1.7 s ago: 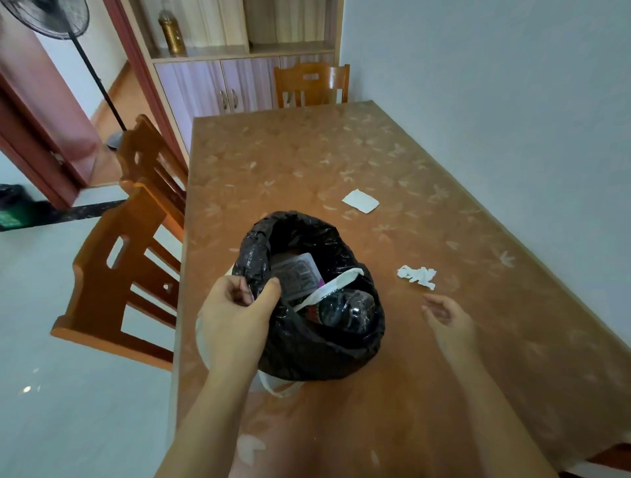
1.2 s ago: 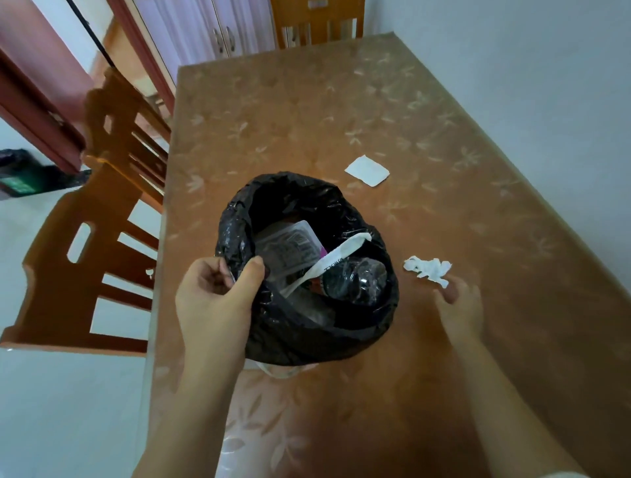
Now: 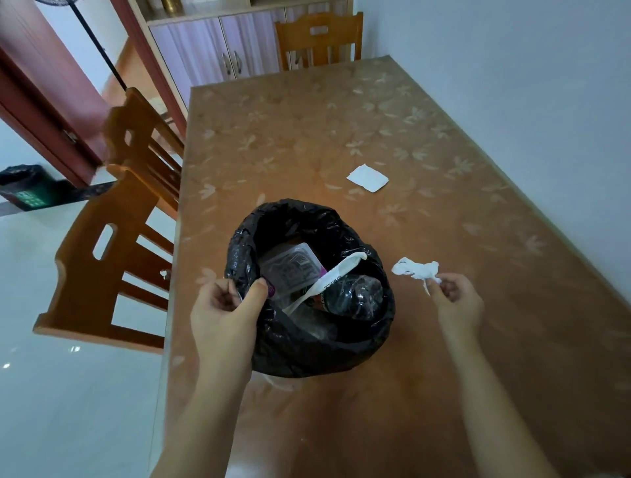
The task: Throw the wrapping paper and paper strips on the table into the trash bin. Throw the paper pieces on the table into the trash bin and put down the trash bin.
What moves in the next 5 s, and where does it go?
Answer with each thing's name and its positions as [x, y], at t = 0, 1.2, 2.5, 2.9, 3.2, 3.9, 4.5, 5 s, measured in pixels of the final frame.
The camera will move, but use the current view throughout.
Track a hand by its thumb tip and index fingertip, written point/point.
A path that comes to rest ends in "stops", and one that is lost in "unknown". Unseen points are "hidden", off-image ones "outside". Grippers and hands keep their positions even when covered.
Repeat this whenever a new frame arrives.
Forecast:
trash bin with black liner: [309, 290] [119, 477] outside outside outside outside [58, 37] [172, 63]
crumpled white paper strip: [416, 269] outside outside outside outside outside [51, 41] [164, 63]
left hand: [266, 279]/[244, 298] outside outside outside outside outside [48, 26]/[52, 32] [169, 49]/[165, 54]
right hand: [428, 278]/[433, 278] [253, 392]/[252, 365] outside outside outside [11, 151]/[23, 142] [125, 123]/[137, 118] [219, 151]/[231, 149]

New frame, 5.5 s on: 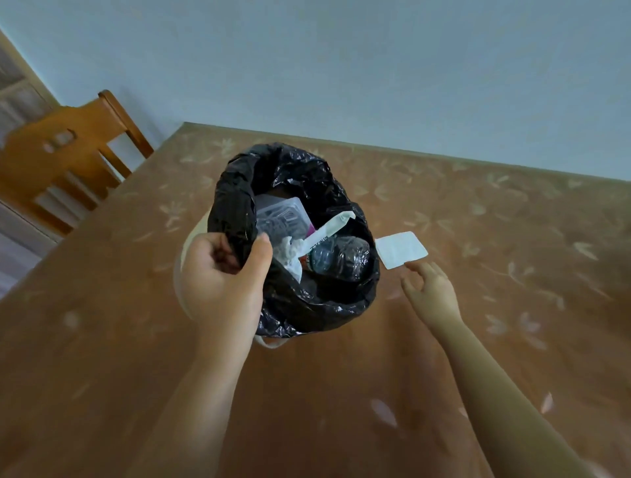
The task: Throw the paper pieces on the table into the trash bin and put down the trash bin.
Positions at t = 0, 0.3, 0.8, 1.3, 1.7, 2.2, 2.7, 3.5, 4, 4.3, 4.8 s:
trash bin with black liner: [289, 241] [293, 218] [302, 231] [305, 309] [296, 459] outside outside hidden hidden hidden hidden
crumpled white paper strip: [288, 255] [295, 227] [297, 242] [298, 318] [275, 472] hidden hidden hidden hidden hidden hidden
flat white paper piece: [400, 249] [397, 245] [401, 263] [418, 314] [482, 396] outside outside hidden hidden hidden hidden
left hand: [261, 233]/[242, 254] [274, 211]/[258, 224] [271, 222]/[255, 239] [241, 281]/[216, 314] [212, 406]/[159, 454] outside outside unknown
right hand: [405, 278]/[405, 266] [391, 254]/[395, 244] [399, 271]/[395, 267] [425, 323]/[427, 326] [494, 409]/[505, 425] outside outside unknown

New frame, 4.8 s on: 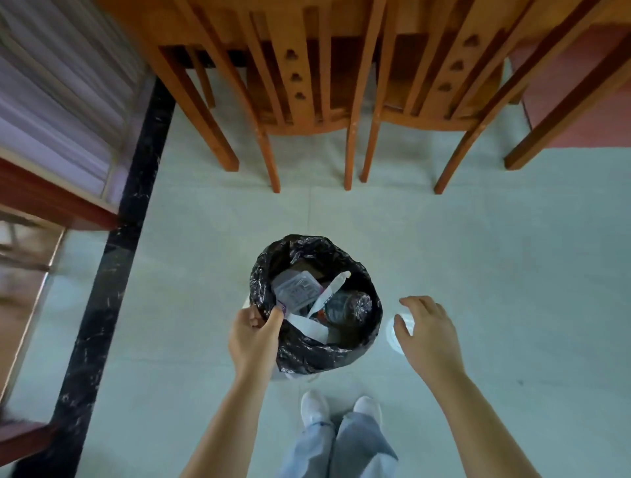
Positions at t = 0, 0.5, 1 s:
trash bin with black liner: [314, 306] [329, 308] [342, 305]
flat white paper piece: [308, 327] [325, 325] [340, 318]
left hand: [275, 306]/[260, 323] [302, 324]/[300, 332] [316, 323]/[319, 326]
right hand: [400, 318]/[403, 302] [373, 322]/[375, 313] [374, 320]/[376, 310]

